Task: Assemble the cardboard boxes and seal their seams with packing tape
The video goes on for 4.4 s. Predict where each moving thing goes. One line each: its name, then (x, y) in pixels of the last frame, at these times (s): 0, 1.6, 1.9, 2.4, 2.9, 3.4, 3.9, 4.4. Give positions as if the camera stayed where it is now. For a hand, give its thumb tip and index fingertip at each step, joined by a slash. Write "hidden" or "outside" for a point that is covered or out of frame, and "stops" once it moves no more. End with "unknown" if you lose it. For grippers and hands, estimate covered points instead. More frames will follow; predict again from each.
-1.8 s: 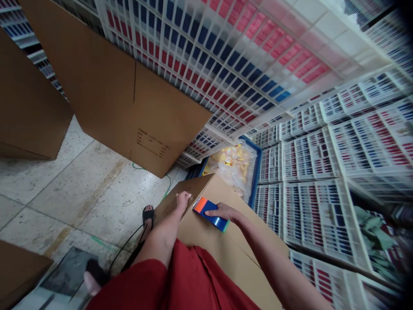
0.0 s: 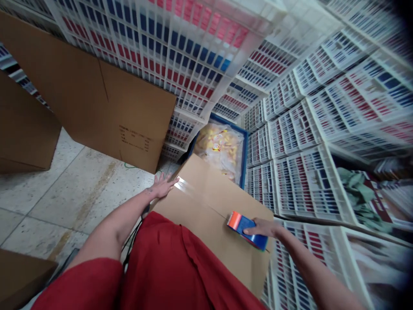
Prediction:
blue and orange tape dispenser: hidden (254, 230) (296, 262) (297, 262) (296, 261) (316, 274) (295, 260) (319, 305)
brown cardboard box: (213, 220) (226, 224) (226, 222) (221, 217) (252, 226) (251, 224) (252, 226) (254, 227)
left hand: (173, 187)/(179, 179) (225, 202)/(215, 189) (227, 203)/(217, 189) (225, 202)/(217, 188) (281, 267)/(268, 237) (280, 263)/(284, 245) unknown

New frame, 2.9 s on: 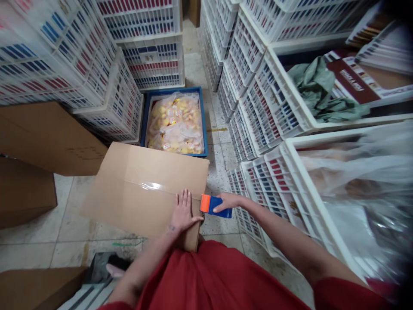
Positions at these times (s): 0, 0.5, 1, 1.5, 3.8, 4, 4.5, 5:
blue and orange tape dispenser: (216, 206) (241, 210) (231, 203) (240, 239) (198, 262) (199, 266) (195, 302) (189, 277)
brown cardboard box: (150, 191) (148, 190) (144, 192) (139, 193) (147, 179) (145, 177) (140, 185) (143, 180)
left hand: (202, 217)/(190, 193) (205, 213)/(207, 195) unknown
right hand: (216, 212)/(216, 209) (239, 216)/(241, 214) (218, 215)/(221, 207) (237, 242)/(235, 240) (195, 261)/(195, 263) (195, 265)/(194, 261) (191, 298)/(192, 297) (188, 266)/(189, 276)

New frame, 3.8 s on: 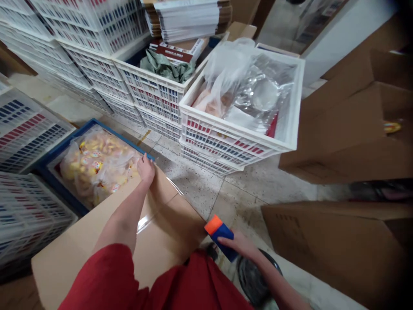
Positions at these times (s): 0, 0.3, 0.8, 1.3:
blue and orange tape dispenser: (221, 237) (224, 238) (249, 263) (231, 255)
brown cardboard box: (123, 241) (115, 243) (118, 256) (116, 248)
left hand: (153, 161)/(148, 156) (200, 207)/(195, 192) (219, 234)/(206, 202) (216, 234)/(210, 212)
right hand: (218, 239)/(221, 240) (221, 241)/(220, 240) (244, 265)/(245, 263) (223, 249)/(231, 255)

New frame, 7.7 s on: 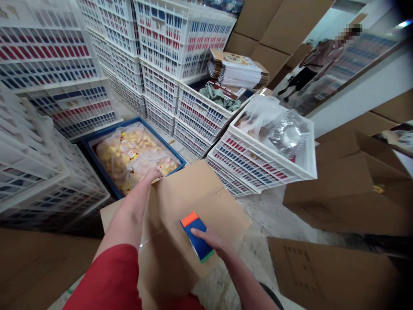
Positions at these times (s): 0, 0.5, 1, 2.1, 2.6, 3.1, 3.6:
blue and orange tape dispenser: (197, 236) (198, 236) hidden hidden hidden outside outside
brown cardboard box: hidden (174, 225) (174, 223) (178, 227) (180, 229) stops

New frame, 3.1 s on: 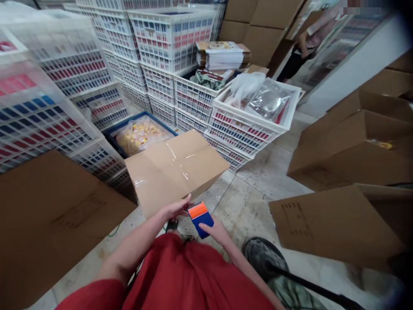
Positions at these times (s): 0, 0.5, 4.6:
blue and orange tape dispenser: (202, 220) (161, 217) (171, 197)
brown cardboard box: (176, 171) (176, 171) (169, 177)
right hand: (199, 224)/(200, 221) (159, 222)/(163, 219) (165, 199)/(173, 203)

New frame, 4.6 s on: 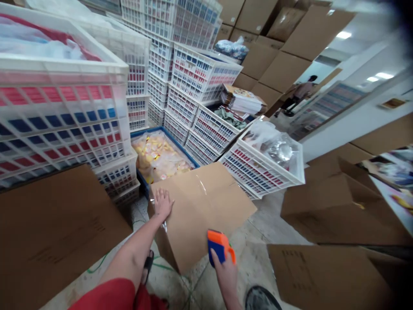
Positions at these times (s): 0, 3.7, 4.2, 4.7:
blue and orange tape dispenser: (219, 247) (201, 232) (209, 233) (201, 242)
brown cardboard box: (199, 211) hidden (207, 208) (207, 208)
right hand: (215, 251)/(219, 254) (196, 238)/(202, 236) (204, 243)/(207, 245) (196, 253)/(201, 243)

